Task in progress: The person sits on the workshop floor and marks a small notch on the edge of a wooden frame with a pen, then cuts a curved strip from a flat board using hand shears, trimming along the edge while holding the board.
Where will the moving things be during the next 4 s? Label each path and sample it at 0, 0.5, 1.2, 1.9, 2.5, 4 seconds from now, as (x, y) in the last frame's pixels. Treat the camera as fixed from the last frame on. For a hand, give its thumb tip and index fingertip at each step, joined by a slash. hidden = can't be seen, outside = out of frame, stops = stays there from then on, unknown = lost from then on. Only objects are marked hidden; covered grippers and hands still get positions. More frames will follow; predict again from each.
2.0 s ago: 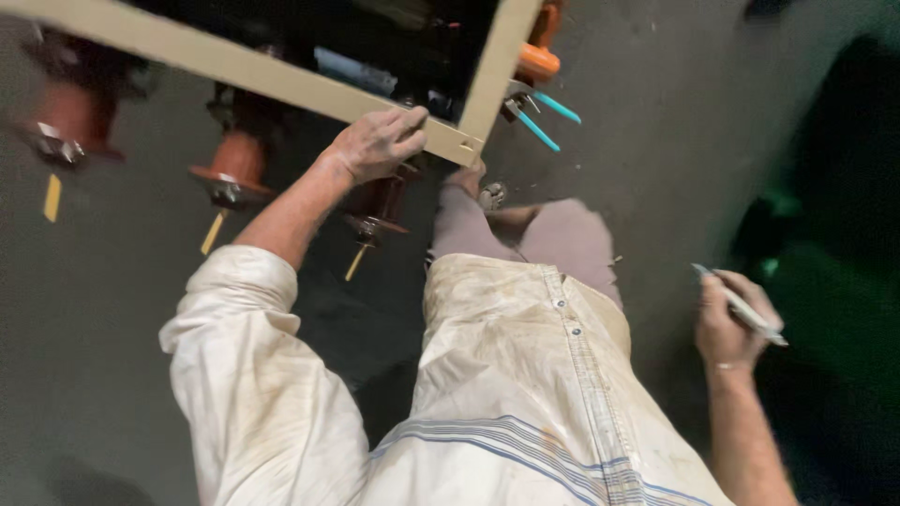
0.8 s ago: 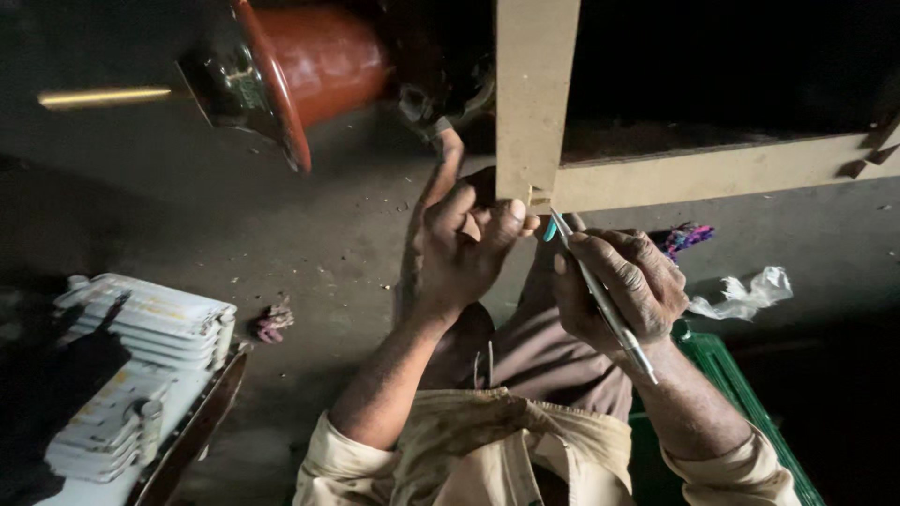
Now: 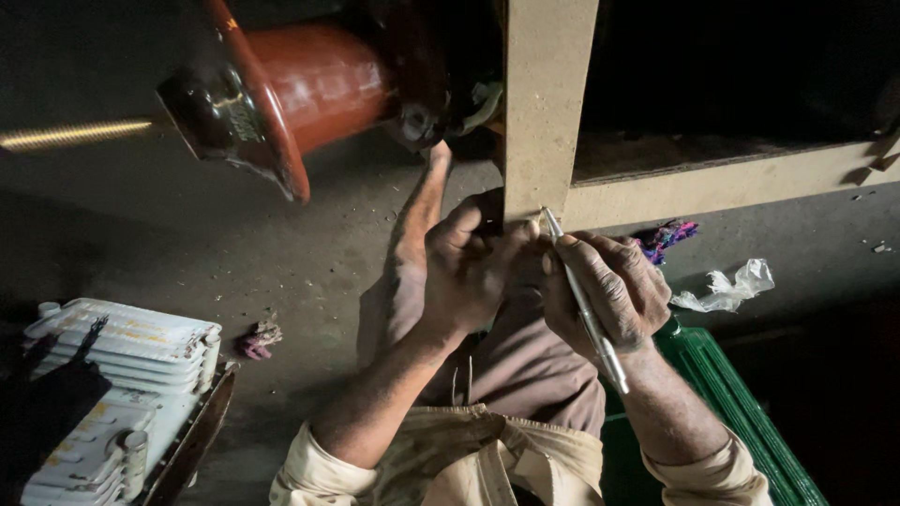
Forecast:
silver pen: (586, 302) (605, 299) (592, 234) (679, 253) (629, 256) (602, 315)
left hand: (524, 230)/(527, 209) (523, 226)/(527, 212) (511, 215)/(519, 201) (495, 207)/(510, 198) (523, 232)/(520, 215) (523, 237)/(510, 218)
right hand: (556, 247)/(568, 240) (553, 246)/(563, 231) (539, 229)/(540, 209) (587, 219)/(591, 209) (560, 236)/(557, 228) (544, 252)/(554, 251)

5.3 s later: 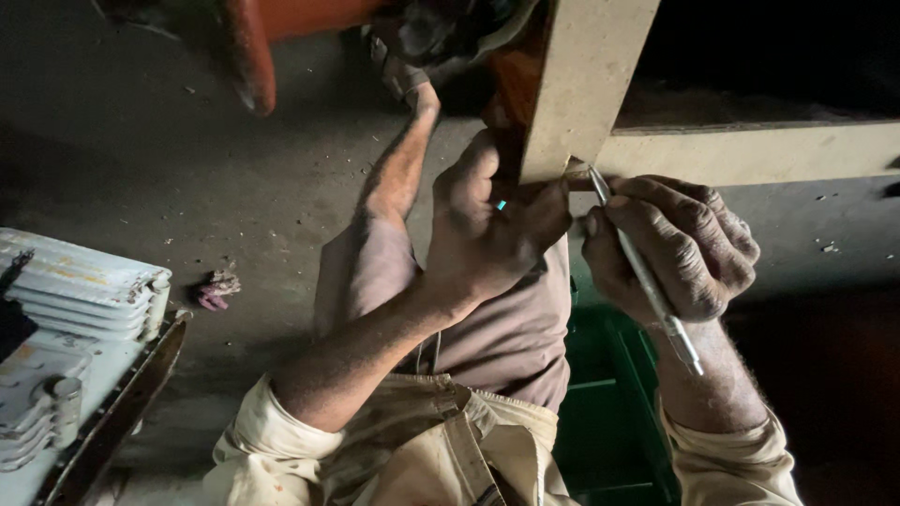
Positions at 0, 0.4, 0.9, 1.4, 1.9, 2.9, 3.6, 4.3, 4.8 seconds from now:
silver pen: (644, 271) (629, 262) (630, 269) (640, 271) (722, 219) (631, 296) (594, 250) (751, 379) outside
left hand: (560, 189)/(539, 159) (554, 189)/(539, 159) (551, 186)/(532, 177) (558, 193)/(529, 165) (546, 197)/(527, 162) (505, 198)/(493, 176) (530, 188)/(515, 115) (553, 293)/(535, 275) (789, 157)/(764, 146)
right hand: (605, 199)/(619, 198) (586, 191)/(598, 191) (592, 190)/(600, 190) (599, 198)/(610, 193) (617, 154)/(628, 143) (597, 217)/(627, 209) (554, 178)/(581, 161) (693, 323)/(735, 323) outside

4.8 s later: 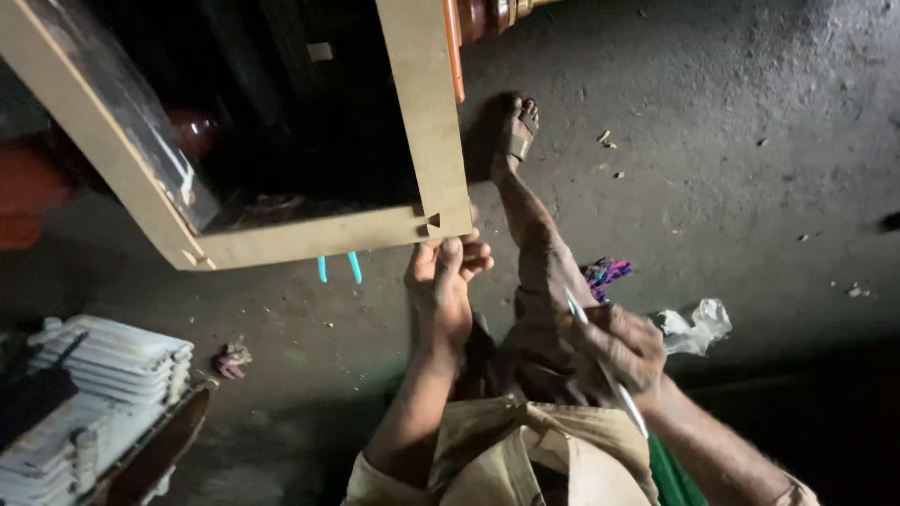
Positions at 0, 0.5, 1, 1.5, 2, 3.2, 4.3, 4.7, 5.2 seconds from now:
silver pen: (606, 363) (523, 190) (517, 119) (528, 127) (542, 137) (445, 186) (509, 214) (506, 221) (471, 86)
left hand: (450, 241)/(462, 231) (488, 190)/(500, 195) (514, 189)/(501, 181) (525, 185)/(502, 179) (516, 158)/(518, 143) (503, 160)/(490, 150) (493, 177)/(489, 170) (486, 180)/(493, 174) (472, 197)/(453, 185)
right hand: (568, 339)/(572, 319) (501, 197)/(469, 181) (513, 109)/(484, 131) (530, 124)/(478, 130) (510, 156)/(497, 141) (446, 199)/(433, 200) (474, 208)/(471, 189) (471, 209)/(460, 192) (456, 124)/(472, 128)

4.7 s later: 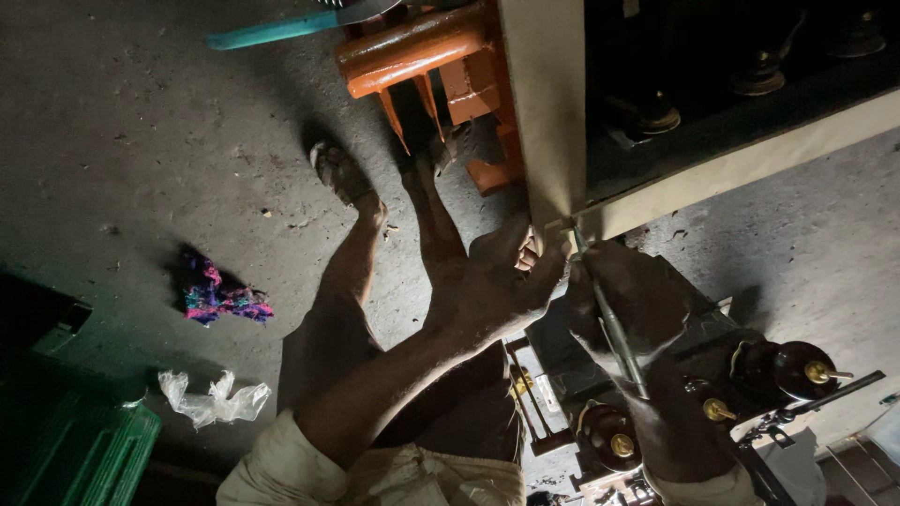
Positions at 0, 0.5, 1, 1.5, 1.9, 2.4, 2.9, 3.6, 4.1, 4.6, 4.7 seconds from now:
silver pen: (610, 312) (723, 250) (693, 209) (722, 308) (624, 307) (622, 305) (643, 293) (640, 286) (665, 247) (657, 243) (652, 246)
left hand: (570, 250)/(556, 246) (565, 250)/(556, 221) (567, 246)/(552, 227) (561, 236)/(545, 230) (552, 259)/(550, 240) (556, 257)/(559, 239) (559, 257)/(555, 244) (554, 257)/(552, 245) (560, 257)/(558, 249) stops
right hand: (578, 264)/(590, 247) (656, 227)/(633, 232) (614, 211)/(611, 203) (669, 262)/(666, 261) (591, 271)/(590, 271) (581, 269)/(583, 273) (595, 261)/(595, 261) (590, 279)/(571, 268) (592, 234)/(592, 223) (572, 240)/(567, 239) (571, 246)/(567, 243)

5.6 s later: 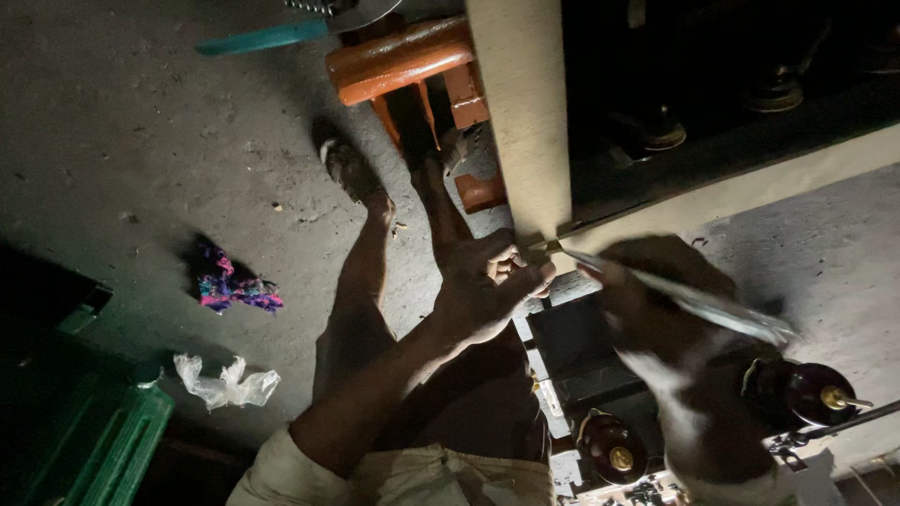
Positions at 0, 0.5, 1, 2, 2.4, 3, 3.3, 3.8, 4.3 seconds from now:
silver pen: (678, 292) (616, 340) (603, 367) (648, 442) outside outside outside hidden hidden
left hand: (549, 272)/(547, 262) (543, 272)/(546, 248) (534, 267)/(535, 252) (534, 274)/(517, 225) (239, 385)/(241, 387) outside outside unknown
right hand: (614, 263)/(613, 260) (597, 296)/(608, 295) (585, 303)/(594, 302) (630, 388)/(640, 379) outside unknown

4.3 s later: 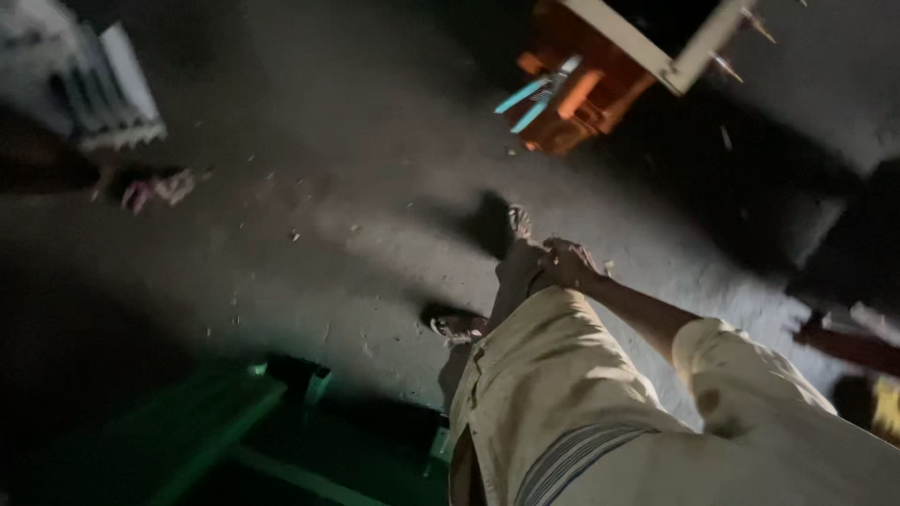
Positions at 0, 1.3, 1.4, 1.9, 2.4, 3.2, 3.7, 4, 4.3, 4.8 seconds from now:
teal-handled hand shears: (546, 89) (503, 183) (516, 181) (616, 281) (621, 316) (604, 299) (491, 286) (485, 295) (474, 300) (471, 298)
short tan gasket strip: (619, 31) (619, 31) (619, 31) (628, 50) (603, 96) (573, 187) (607, 189) (583, 216) (576, 230) (576, 224)
left hand: (260, 470)/(246, 471) (516, 103)/(529, 120) (555, 99)/(570, 125) (642, 93)/(685, 46) (622, 125)/(647, 106) (581, 191)/(582, 207) (626, 201)/(605, 209) (603, 235)/(582, 240) (595, 247)/(578, 251) (595, 241)/(579, 245)
right hand: (521, 253)/(532, 231) (513, 205)/(507, 199) (512, 208)/(506, 203) (560, 272)/(566, 252) (580, 316)/(585, 295) (568, 271)/(579, 258) (444, 300)/(457, 282) (450, 298)/(462, 277) (433, 289)/(461, 272) (429, 292)/(441, 270)

